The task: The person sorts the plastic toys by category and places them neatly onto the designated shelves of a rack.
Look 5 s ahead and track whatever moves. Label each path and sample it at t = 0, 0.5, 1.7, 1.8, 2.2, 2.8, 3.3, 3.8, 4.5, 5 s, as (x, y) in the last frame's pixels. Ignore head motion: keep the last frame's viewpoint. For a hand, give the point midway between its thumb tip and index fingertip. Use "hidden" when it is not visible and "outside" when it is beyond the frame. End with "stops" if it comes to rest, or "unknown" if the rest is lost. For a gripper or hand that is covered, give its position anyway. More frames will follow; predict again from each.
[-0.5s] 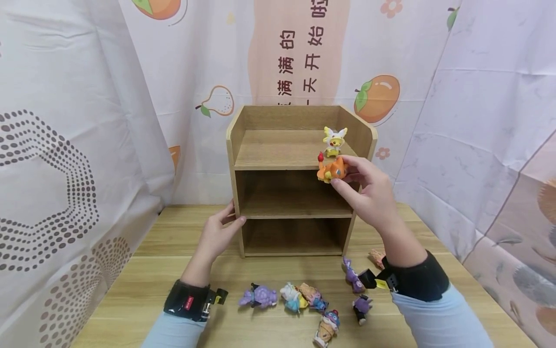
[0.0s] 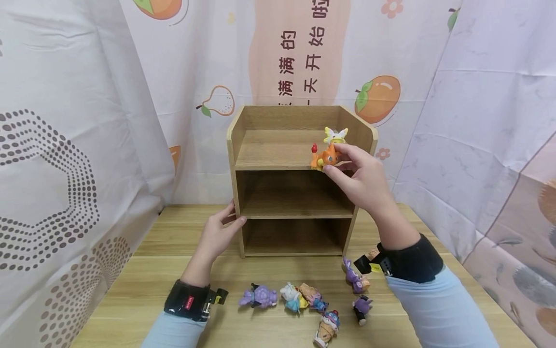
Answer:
orange-hooded Pikachu figure: (325, 159) (321, 150) (302, 146) (301, 146) (299, 146) stops
right hand: (333, 158) (329, 147) (307, 140) (305, 140) (303, 139) (301, 141) (298, 139) (297, 140) (301, 140) (304, 140)

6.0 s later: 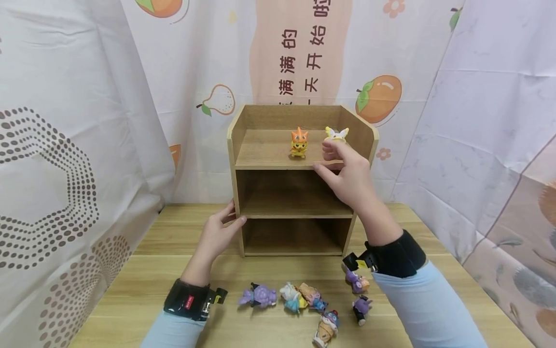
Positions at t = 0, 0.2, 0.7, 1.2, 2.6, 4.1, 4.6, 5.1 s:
right hand: (323, 155) (324, 164) (314, 198) (310, 223) (297, 272) (289, 295) stops

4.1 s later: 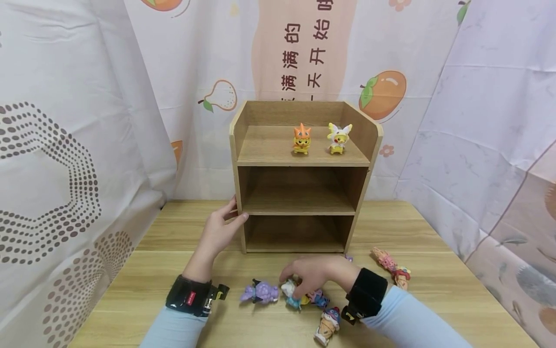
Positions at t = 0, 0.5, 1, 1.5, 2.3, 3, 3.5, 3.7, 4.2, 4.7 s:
white and blue hooded Pikachu figure: (293, 295) (293, 294) (293, 293) (291, 287) (289, 284) (286, 267) (283, 252) (282, 247) (281, 236) (281, 220)
right hand: (291, 292) (293, 294) (294, 293) (294, 288) (293, 285) (288, 269) (286, 255) (285, 250) (285, 238) (285, 223)

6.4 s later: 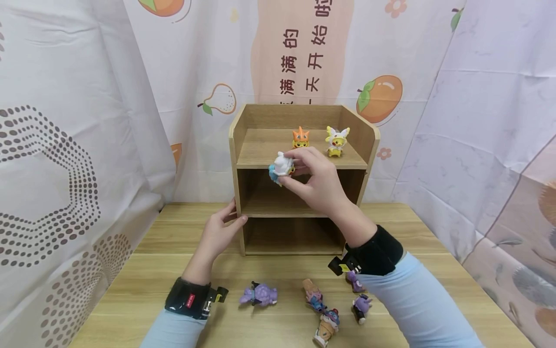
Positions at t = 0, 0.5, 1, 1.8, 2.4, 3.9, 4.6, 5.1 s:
white and blue hooded Pikachu figure: (281, 168) (279, 157) (273, 148) (265, 146) stops
right hand: (286, 168) (284, 156) (277, 146) (269, 143) (268, 141) (271, 144) (270, 142) (268, 140)

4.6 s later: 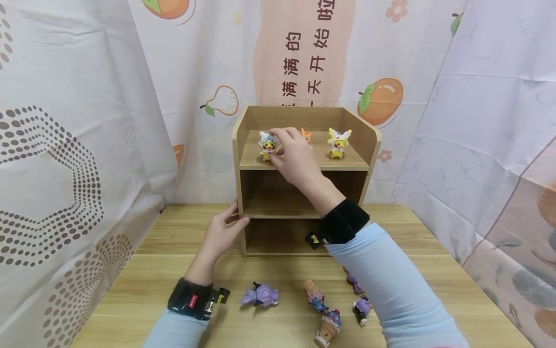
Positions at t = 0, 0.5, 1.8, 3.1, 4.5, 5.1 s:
right hand: (273, 143) (271, 141) (275, 141) (317, 191) (376, 220) (393, 230)

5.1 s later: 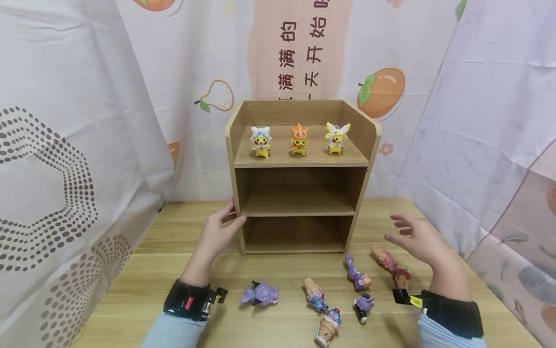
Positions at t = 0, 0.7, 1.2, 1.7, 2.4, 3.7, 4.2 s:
pink ice cream cone toy: (384, 259) (384, 259) (384, 259) (383, 258) (382, 257) (384, 247) (386, 243)
right hand: (394, 227) (399, 246) (396, 257) (392, 263) (392, 265) (387, 249) (389, 244)

